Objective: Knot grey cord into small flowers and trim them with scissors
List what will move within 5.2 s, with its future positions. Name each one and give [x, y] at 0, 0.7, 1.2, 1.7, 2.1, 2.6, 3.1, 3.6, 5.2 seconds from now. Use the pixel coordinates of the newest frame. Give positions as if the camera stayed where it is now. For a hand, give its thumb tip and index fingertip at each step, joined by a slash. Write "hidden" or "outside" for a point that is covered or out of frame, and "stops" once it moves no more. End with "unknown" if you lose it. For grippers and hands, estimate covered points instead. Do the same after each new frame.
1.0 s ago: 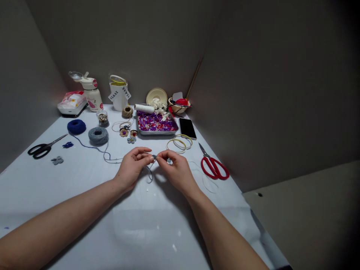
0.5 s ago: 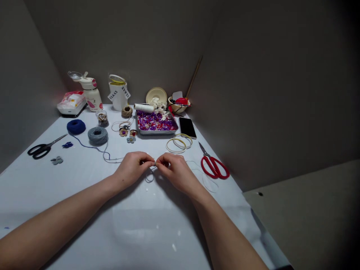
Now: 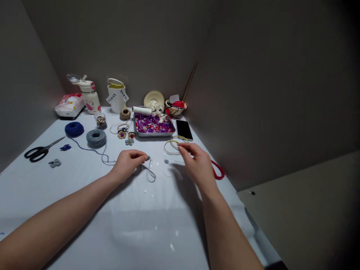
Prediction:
red-handled scissors: [217, 170] [203, 162] [181, 195] [157, 200] [154, 188] [152, 178] [161, 140] [203, 160] [207, 163]
grey cord knot with tails: [148, 158] [145, 156] [145, 155] [146, 156] [147, 157] [143, 153] [138, 146] [150, 161] [148, 156]
needle with white thread: [190, 172] [190, 172] [190, 172] [190, 172] [190, 172] [190, 172] [190, 172] [190, 172] [171, 154]
left hand: [148, 157]/[148, 158] [145, 155]/[145, 155] [145, 154]/[145, 154] [145, 155]/[147, 155] [147, 157]/[148, 157] [143, 152]/[144, 151] [138, 145]/[139, 145] [151, 161]/[151, 161] [150, 155]/[149, 155]
right hand: [181, 147]/[177, 147] [208, 166]/[209, 169] [181, 181]/[169, 187] [158, 179]/[146, 198] [150, 171]/[148, 189] [144, 166]/[150, 182] [161, 140]/[165, 142] [204, 162]/[210, 164] [175, 153]/[172, 154]

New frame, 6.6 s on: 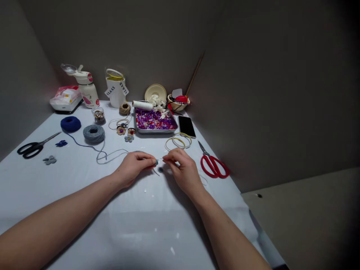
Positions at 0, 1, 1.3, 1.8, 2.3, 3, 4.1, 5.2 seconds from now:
needle with white thread: [161, 159] [158, 161] [158, 162] [157, 162] [157, 163] [157, 164] [157, 162] [147, 216]
right hand: [167, 159]/[164, 162] [164, 162]/[160, 163] [165, 162]/[161, 164] [165, 162]/[161, 165] [165, 163]/[161, 165] [162, 163]/[161, 166] [164, 161]/[161, 158] [149, 222]/[150, 226]

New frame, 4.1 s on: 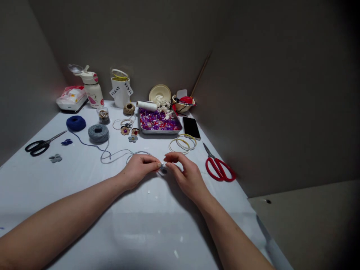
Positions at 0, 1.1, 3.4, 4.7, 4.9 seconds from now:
small round grey cord knot: [164, 171] [164, 176] [163, 162] stops
needle with white thread: [164, 164] [154, 209] [240, 244] [165, 161] [165, 162]
right hand: [168, 163]/[165, 159] [154, 224]/[155, 229] [241, 237]/[242, 252] [164, 162]/[163, 166] [164, 161]/[163, 165]

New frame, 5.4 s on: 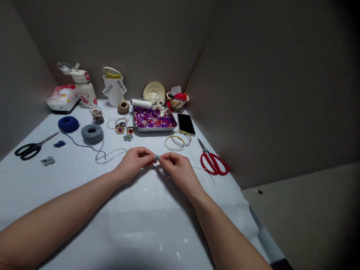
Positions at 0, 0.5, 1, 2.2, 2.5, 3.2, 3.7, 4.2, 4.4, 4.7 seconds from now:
grey cord knot with tails: [156, 158] [157, 159] [158, 159] [157, 158] [156, 161] [156, 166] stops
small round grey cord knot: [158, 157] [158, 159] [159, 159] [159, 158] [158, 162] [157, 167] stops
left hand: [156, 157]/[155, 158] [158, 159]/[156, 159] [158, 159]/[156, 160] [157, 157]/[156, 158] [157, 160]/[156, 161] [157, 164]/[155, 165] stops
right hand: [158, 158]/[158, 162] [160, 159]/[163, 165] [161, 159]/[163, 164] [159, 157]/[159, 162] [159, 161]/[160, 166] [163, 160]/[160, 163] [163, 158]/[161, 161] [171, 158]/[162, 151] [168, 159]/[161, 161] [169, 157]/[161, 160]

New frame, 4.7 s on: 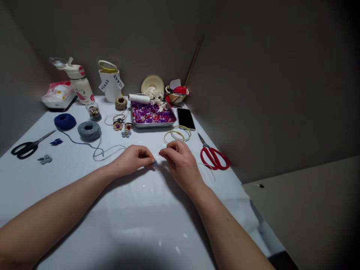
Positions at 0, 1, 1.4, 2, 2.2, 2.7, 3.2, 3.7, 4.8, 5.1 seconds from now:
grey cord knot with tails: [155, 163] [155, 161] [156, 161] [156, 162] [156, 162] [156, 163] [158, 165] [153, 159] [147, 148] [150, 148]
small round grey cord knot: [156, 164] [156, 162] [157, 161] [157, 163] [158, 164] [158, 166] [160, 168] hidden [148, 149] [152, 149]
needle with white thread: [159, 155] [158, 157] [158, 158] [157, 158] [157, 158] [159, 157] [159, 158] [154, 159] [141, 189] [145, 187]
left hand: [155, 161]/[154, 163] [155, 159]/[155, 161] [156, 159]/[155, 161] [156, 160]/[156, 162] [157, 161]/[156, 162] [157, 163]/[156, 165] [157, 163]/[157, 167] [154, 156]/[154, 158] [147, 146]/[146, 148] [148, 146]/[149, 147]
right hand: [167, 153]/[159, 156] [165, 154]/[158, 158] [162, 156]/[159, 159] [159, 156]/[158, 161] [159, 157]/[157, 161] [156, 161]/[156, 153] [160, 159]/[158, 151] [157, 158]/[153, 159] [136, 218]/[134, 219] [145, 157]/[148, 159]

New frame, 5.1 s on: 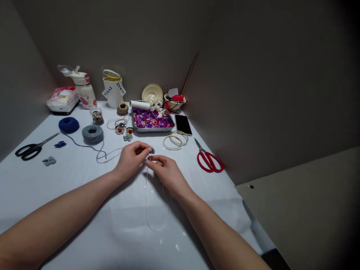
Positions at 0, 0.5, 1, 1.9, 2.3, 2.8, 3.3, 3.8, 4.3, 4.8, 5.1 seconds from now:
grey cord knot with tails: [152, 151] [149, 148] [147, 146] [155, 154] [156, 155] [156, 157] [155, 155] [155, 154] [156, 153] [158, 155] [157, 156]
small round grey cord knot: [154, 151] [150, 147] [149, 146] [158, 154] [158, 155] [158, 157] [157, 154] [156, 153] [157, 152] [160, 155] [159, 155]
needle with white thread: [147, 187] [137, 208] [141, 212] [148, 220] [149, 221] stops
left hand: [151, 149]/[151, 150] [147, 146]/[147, 146] [146, 144]/[146, 145] [155, 153]/[154, 154] [157, 154]/[155, 155] [157, 155]/[155, 157] [155, 153]/[154, 154] [153, 153]/[154, 154] [154, 151]/[154, 152] [158, 154]/[156, 155] [157, 152]/[156, 153]
right hand: [147, 160]/[149, 161] [134, 218]/[143, 225] unknown

